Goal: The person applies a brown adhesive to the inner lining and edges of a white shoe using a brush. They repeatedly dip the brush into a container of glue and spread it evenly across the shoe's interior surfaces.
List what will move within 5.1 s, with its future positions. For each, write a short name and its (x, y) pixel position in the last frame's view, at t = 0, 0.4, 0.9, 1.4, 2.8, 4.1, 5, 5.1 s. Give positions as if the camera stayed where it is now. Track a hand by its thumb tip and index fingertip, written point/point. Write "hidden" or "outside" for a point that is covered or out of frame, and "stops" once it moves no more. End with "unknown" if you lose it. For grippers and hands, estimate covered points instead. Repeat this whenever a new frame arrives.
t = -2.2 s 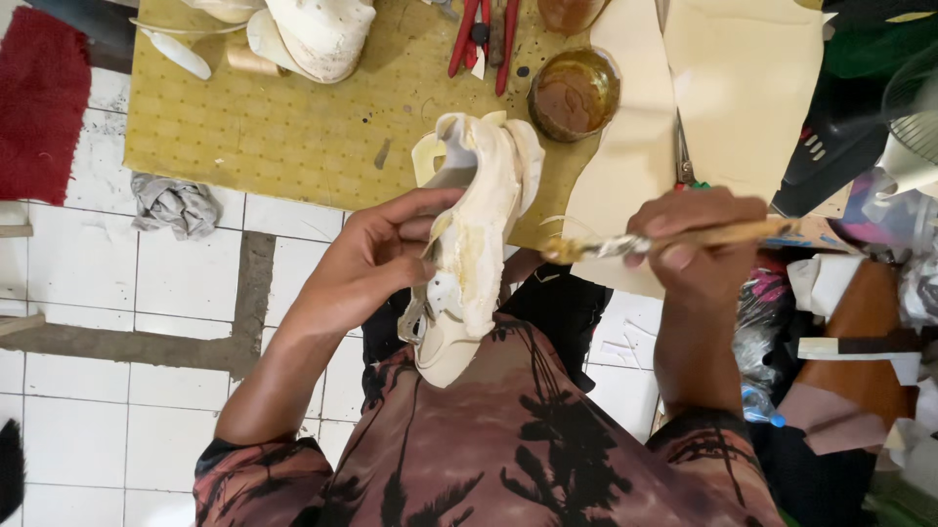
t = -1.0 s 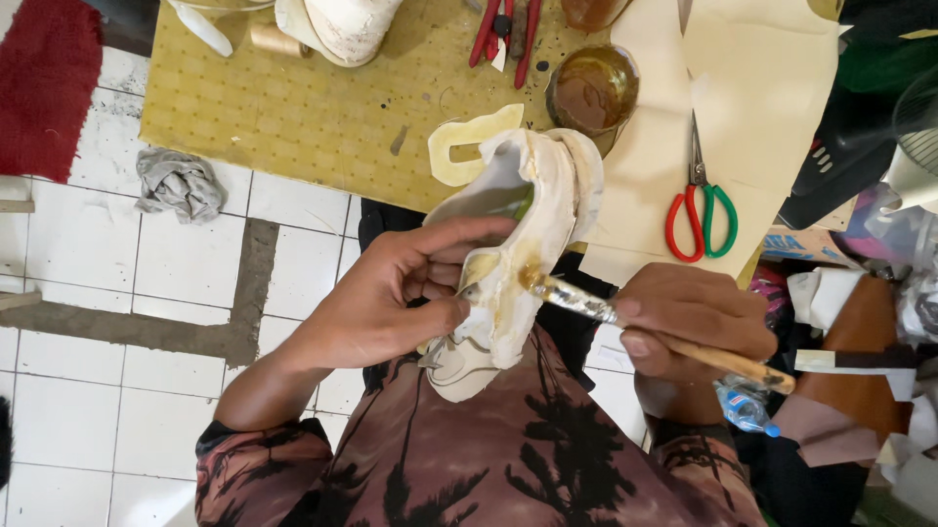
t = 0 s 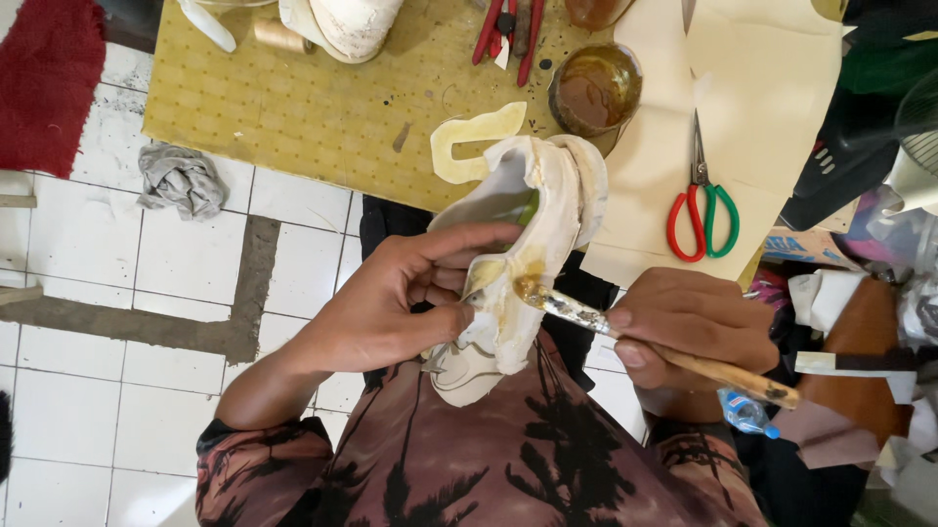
white shoe with loose side panel: (513, 268) (513, 265) (513, 265) (515, 263) (503, 275) (484, 271) (487, 253) (482, 254)
wooden-handled glue brush: (654, 346) (653, 347) (668, 338) (664, 345) (662, 349) (649, 374) (676, 389) (715, 342)
left hand: (475, 315)/(523, 240) (478, 315)/(524, 238) (474, 322)/(520, 241) (471, 326)/(521, 246) (468, 317)/(509, 237) (453, 300)/(501, 220) (457, 267)/(494, 193) (453, 258)/(482, 207)
right hand: (621, 350)/(623, 329) (623, 351)/(624, 329) (636, 342)/(645, 325) (632, 350)/(641, 326) (623, 353)/(610, 341) (597, 389)/(587, 377) (648, 406)/(638, 391) (703, 370)/(706, 333)

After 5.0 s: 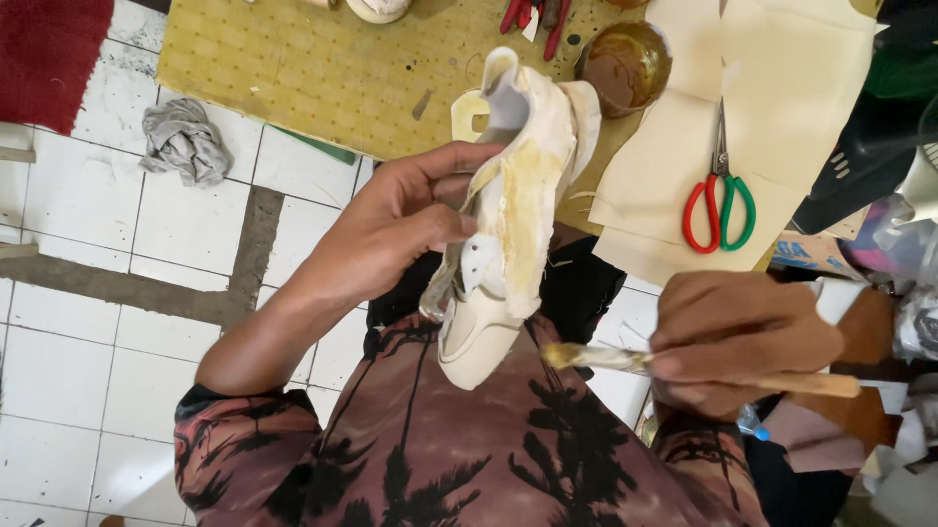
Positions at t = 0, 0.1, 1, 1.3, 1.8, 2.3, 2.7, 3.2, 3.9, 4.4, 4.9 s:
white shoe with loose side panel: (510, 222) (504, 224) (518, 208) (517, 241) (531, 295) (537, 267) (530, 260) (509, 244) (462, 230) (491, 252) (491, 266)
wooden-handled glue brush: (698, 369) (741, 323) (679, 326) (740, 322) (687, 346) (687, 379) (694, 313) (614, 344) (620, 359) (681, 298) (675, 329)
left hand: (479, 234)/(521, 162) (475, 226)/(507, 178) (514, 275)/(478, 160) (513, 295)/(512, 185) (521, 362)/(524, 261) (527, 338)/(528, 266) (519, 307)/(517, 268) (502, 301)/(496, 259) (485, 331)/(455, 285) (478, 326)/(473, 268) (467, 339)/(469, 286)
right hand: (667, 385)/(657, 370) (725, 352)/(733, 313) (586, 397)/(647, 358) (778, 348)/(759, 303) (664, 361)/(644, 330) (655, 394)/(638, 362) (680, 317)/(669, 297) (595, 340)/(590, 330) (606, 359)/(617, 340) (651, 306)/(646, 285) (663, 348)/(650, 331)

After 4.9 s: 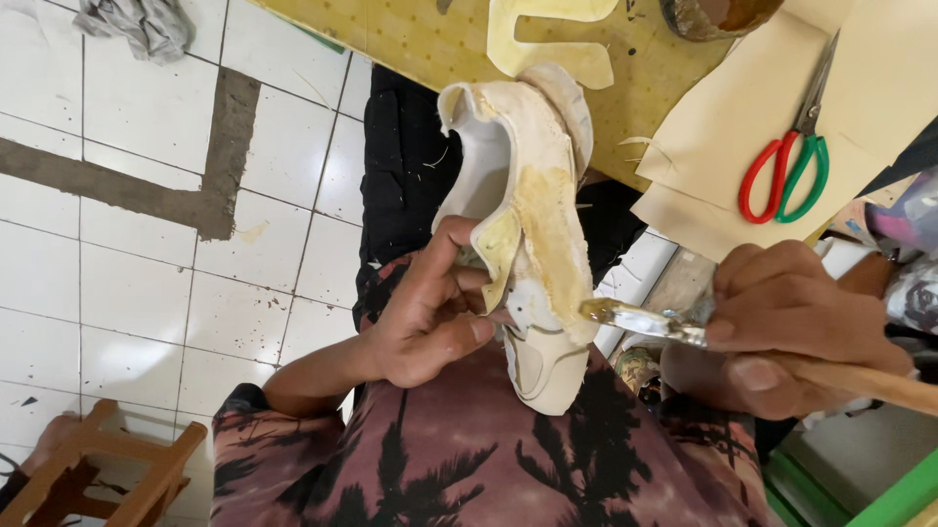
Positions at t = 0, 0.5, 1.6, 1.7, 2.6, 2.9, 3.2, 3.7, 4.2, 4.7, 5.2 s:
white shoe with loose side panel: (533, 237) (554, 241) (562, 242) (564, 240) (569, 242) (569, 241) (562, 235) (548, 234) (557, 233) (549, 232) (559, 235)
wooden-handled glue brush: (762, 353) (760, 387) (795, 394) (790, 395) (782, 408) (774, 380) (793, 376) (776, 393) (770, 417) (775, 412) (779, 392)
left hand: (496, 325)/(503, 259) (511, 335)/(521, 261) (518, 332)/(526, 260) (516, 329)/(527, 255) (520, 336)/(531, 254) (515, 338)/(533, 255) (499, 343)/(528, 273) (493, 350)/(528, 234) (497, 350)/(535, 239) (495, 355)/(534, 237) (559, 358)/(545, 279)
right hand: (745, 377)/(723, 344) (709, 397)/(700, 359) (777, 402)/(750, 393) (783, 415)/(747, 390) (734, 422)/(708, 394) (717, 398)/(706, 364) (809, 403)/(760, 377) (747, 421)/(744, 364) (708, 422)/(701, 385) (752, 416)/(720, 394) (809, 434)/(764, 371)

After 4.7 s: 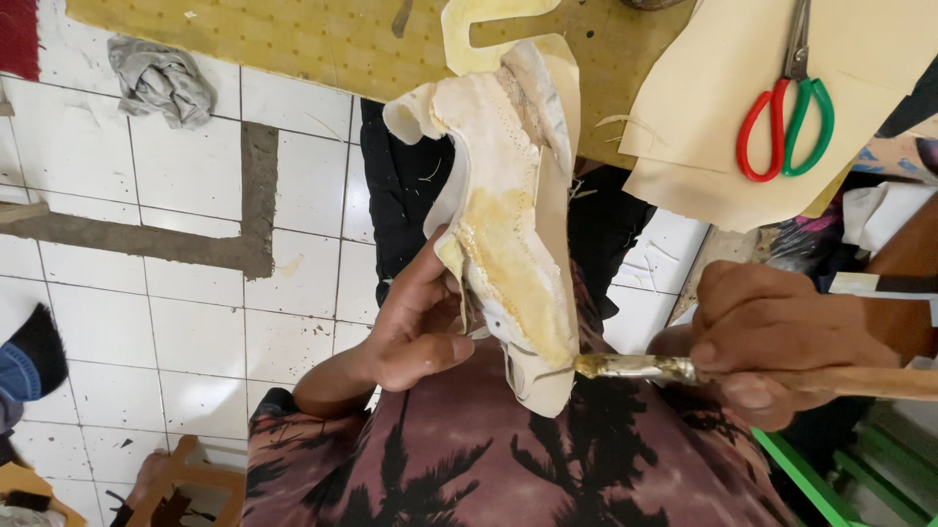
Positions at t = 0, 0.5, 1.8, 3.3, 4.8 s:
white shoe with loose side panel: (507, 227) (503, 228) (542, 236) (515, 226) (488, 225)
wooden-handled glue brush: (759, 376) (756, 354) (759, 374) (774, 360) (879, 134)
left hand: (473, 352)/(494, 234) (524, 346)/(492, 272) (541, 340)/(520, 288) (544, 339)/(513, 242) (514, 317)/(501, 244)
right hand: (732, 382)/(705, 364) (787, 394)/(741, 335) (785, 413)/(743, 374) (797, 386)/(794, 354) outside/(925, 144)

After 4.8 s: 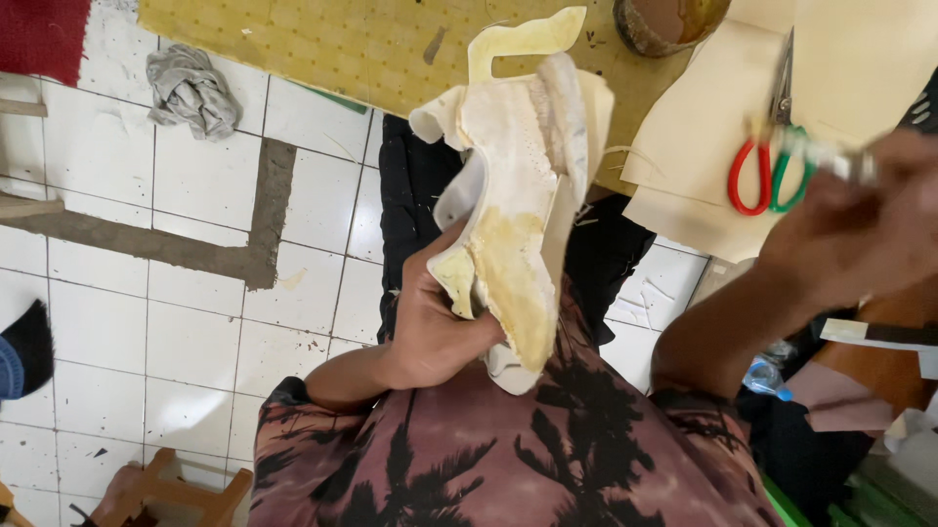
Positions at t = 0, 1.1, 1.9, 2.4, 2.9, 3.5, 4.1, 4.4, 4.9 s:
white shoe with loose side panel: (507, 222) (517, 197) (527, 196) (538, 206) (545, 204) stops
wooden-handled glue brush: (853, 164) (803, 11) (782, 290) (713, 331) (730, 382) (701, 369) (716, 382) (715, 390) (700, 366)
left hand: (525, 309)/(518, 241) (488, 246)/(508, 179) (504, 248)/(525, 183) (525, 260)/(533, 191) (525, 261)/(536, 194) (517, 276)/(541, 188) (531, 284)/(529, 161) (534, 283)/(531, 157) (529, 268)/(534, 177)
right hand: (933, 161)/(892, 174) outside/(772, 48) (781, 306)/(793, 283) (688, 343)/(704, 324) (705, 379)/(699, 349) (666, 370)/(660, 355) (692, 392)/(712, 359) (699, 397)/(701, 372) (669, 362)/(686, 340)

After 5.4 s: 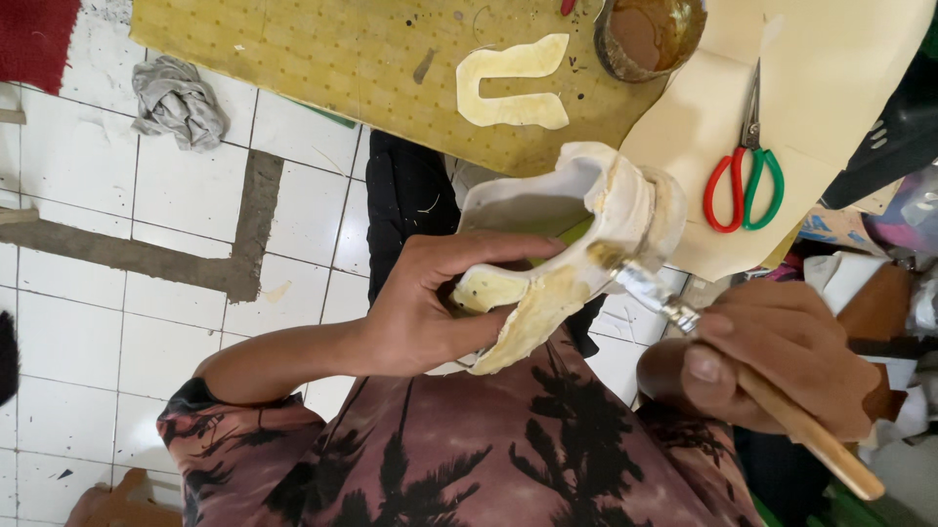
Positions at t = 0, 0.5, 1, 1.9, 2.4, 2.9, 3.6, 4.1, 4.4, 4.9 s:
white shoe with loose side panel: (554, 258) (548, 260) (546, 262) (543, 258) (542, 256) (542, 257) (546, 255) (543, 246) (541, 243) (533, 242)
wooden-handled glue brush: (733, 366) (666, 373) (656, 388) (661, 401) (679, 388) (679, 395) (656, 387) (654, 395) (636, 404) (721, 351)
left hand: (528, 317)/(547, 250) (501, 327)/(538, 272) (500, 330)/(541, 279) (506, 332)/(542, 288) (508, 328)/(543, 284) (502, 328)/(542, 287) (523, 319)/(536, 260) (516, 312)/(537, 248) (525, 311)/(536, 250) (492, 310)/(526, 257)
right hand: (702, 354)/(709, 326) (640, 371)/(654, 375) (625, 399)/(633, 396) (630, 411)/(636, 404) (646, 383)/(656, 386) (646, 381)/(647, 386) (624, 378)/(630, 384) (619, 388)/(623, 379) (607, 401)/(608, 387) (697, 342)/(715, 319)

